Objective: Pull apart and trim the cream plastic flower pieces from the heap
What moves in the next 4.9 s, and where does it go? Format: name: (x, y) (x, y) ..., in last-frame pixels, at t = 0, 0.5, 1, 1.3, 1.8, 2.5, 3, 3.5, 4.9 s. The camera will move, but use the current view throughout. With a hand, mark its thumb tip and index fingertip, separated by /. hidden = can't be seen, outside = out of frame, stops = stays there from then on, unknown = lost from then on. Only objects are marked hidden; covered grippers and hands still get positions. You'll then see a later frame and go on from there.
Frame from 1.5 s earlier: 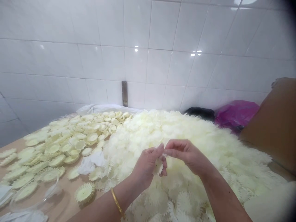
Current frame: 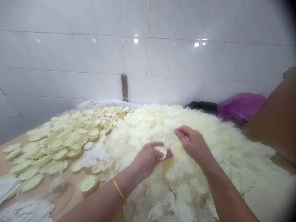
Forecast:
stack of cream plastic flower pieces: (161, 153) (162, 152) (162, 151) (162, 150) (165, 153) (170, 165) (169, 162) (169, 164) (164, 158)
left hand: (166, 155)/(164, 143) (168, 143)/(167, 153) (162, 137)/(168, 156) (167, 139)/(162, 152) (171, 151)/(171, 153) (176, 161)/(171, 166) (167, 148)/(168, 167) (169, 146)/(177, 163) (168, 149)/(165, 163)
right hand: (176, 130)/(176, 135) (173, 131)/(172, 137) (167, 138)/(172, 147) (170, 133)/(174, 143) (187, 129)/(182, 130) (188, 131)/(184, 136) (180, 145)/(175, 145) (170, 147)/(171, 160) (167, 149)/(163, 151)

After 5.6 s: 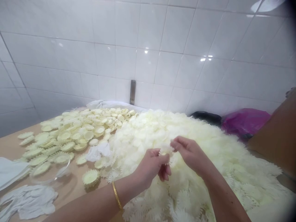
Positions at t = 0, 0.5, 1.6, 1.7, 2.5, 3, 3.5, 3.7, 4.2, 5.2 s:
stack of cream plastic flower pieces: (165, 156) (167, 157) (166, 158) (166, 158) (163, 159) (165, 157) (164, 157) (163, 154) (162, 156) (168, 163)
thin cream flower layer: (167, 147) (171, 142) hidden hidden hidden hidden hidden hidden hidden hidden
left hand: (171, 157)/(168, 160) (174, 157)/(169, 163) (165, 144)/(168, 161) (164, 144)/(169, 162) (167, 146)/(170, 161) (173, 157)/(171, 157) (174, 153)/(170, 160) (169, 150)/(165, 159) (163, 144)/(167, 160) (175, 155)/(174, 163)
right hand: (172, 143)/(173, 151) (178, 135)/(181, 146) (169, 151)/(166, 155) (170, 151)/(167, 155) (167, 157)/(165, 162) (174, 139)/(178, 150) (189, 138)/(188, 139) (181, 140)/(177, 141) (166, 151)/(165, 157) (185, 136)/(185, 130)

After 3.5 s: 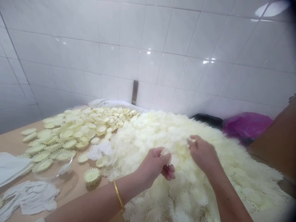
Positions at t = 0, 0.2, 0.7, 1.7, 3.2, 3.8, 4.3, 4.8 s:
stack of cream plastic flower pieces: (166, 157) (164, 155) (164, 157) (169, 163) (172, 167) (161, 178) (145, 168) (141, 167)
left hand: (176, 154)/(171, 161) (171, 151)/(167, 160) (166, 145)/(168, 160) (177, 156)/(175, 164) (184, 164)/(180, 170) (166, 170)/(167, 189) (152, 164)/(150, 171) (146, 161)/(146, 170)
right hand: (191, 140)/(189, 140) (183, 141)/(179, 142) (168, 152)/(167, 158) (187, 137)/(187, 132) unknown

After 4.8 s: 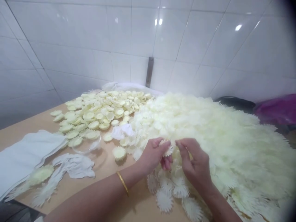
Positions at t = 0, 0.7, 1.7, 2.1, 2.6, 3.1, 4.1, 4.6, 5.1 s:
stack of cream plastic flower pieces: (166, 148) (171, 154) (169, 151) (168, 154) (168, 155) (175, 155) (169, 156) (167, 154) (169, 156)
left hand: (173, 142)/(171, 151) (176, 148)/(176, 158) (176, 149)/(175, 155) (174, 147)/(169, 158) (168, 143)/(173, 160) (181, 153)/(178, 161) (176, 150)/(172, 161) (166, 141)/(166, 161) (178, 152)/(175, 162)
right hand: (180, 147)/(177, 148) (178, 148)/(177, 155) (199, 137)/(197, 137) (186, 143)/(189, 152) (174, 151)/(169, 152) (186, 141)/(188, 154) (191, 143)/(187, 138) (169, 157)/(169, 153) (178, 151)/(173, 152)

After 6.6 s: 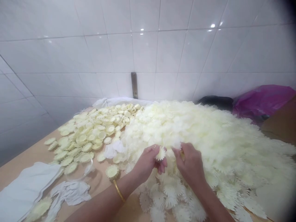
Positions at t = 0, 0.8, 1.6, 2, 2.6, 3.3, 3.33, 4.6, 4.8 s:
stack of cream plastic flower pieces: (161, 154) (157, 140) (161, 136) (164, 136) (165, 137) (165, 138) (166, 138) (162, 136) (162, 136)
left hand: (161, 146)/(167, 153) (157, 127)/(162, 138) (165, 131)/(165, 138) (163, 128)/(169, 136) (171, 136)/(168, 140) (172, 135)/(172, 140) (171, 135)/(172, 139) (168, 134)/(166, 141) (168, 136)/(166, 142)
right hand: (174, 148)/(177, 152) (160, 137)/(161, 139) (164, 133)/(165, 136) (168, 131)/(169, 137) (173, 127)/(177, 136) (185, 123)/(191, 134) (183, 124)/(189, 134) (170, 128)/(171, 135) (166, 134)/(167, 135)

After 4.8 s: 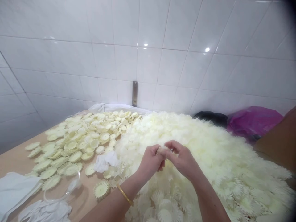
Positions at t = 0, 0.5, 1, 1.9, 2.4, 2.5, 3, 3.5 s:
stack of cream plastic flower pieces: (161, 151) (166, 153) (168, 156) (157, 153) (164, 152) (166, 154) (182, 174) (162, 154)
thin cream flower layer: hidden hidden hidden hidden (167, 145) (167, 145) (190, 139) hidden
left hand: (168, 151)/(165, 158) (171, 152)/(168, 161) (177, 157)/(175, 169) (164, 145)/(163, 158) (171, 150)/(170, 158) (172, 151)/(169, 160) (186, 162)/(180, 176) (170, 148)/(165, 158)
right hand: (165, 149)/(166, 150) (174, 141)/(178, 153) (183, 138)/(184, 150) (164, 155)/(166, 156) (171, 146)/(173, 154) (173, 144)/(176, 154) (190, 138)/(190, 148) (180, 143)/(177, 143)

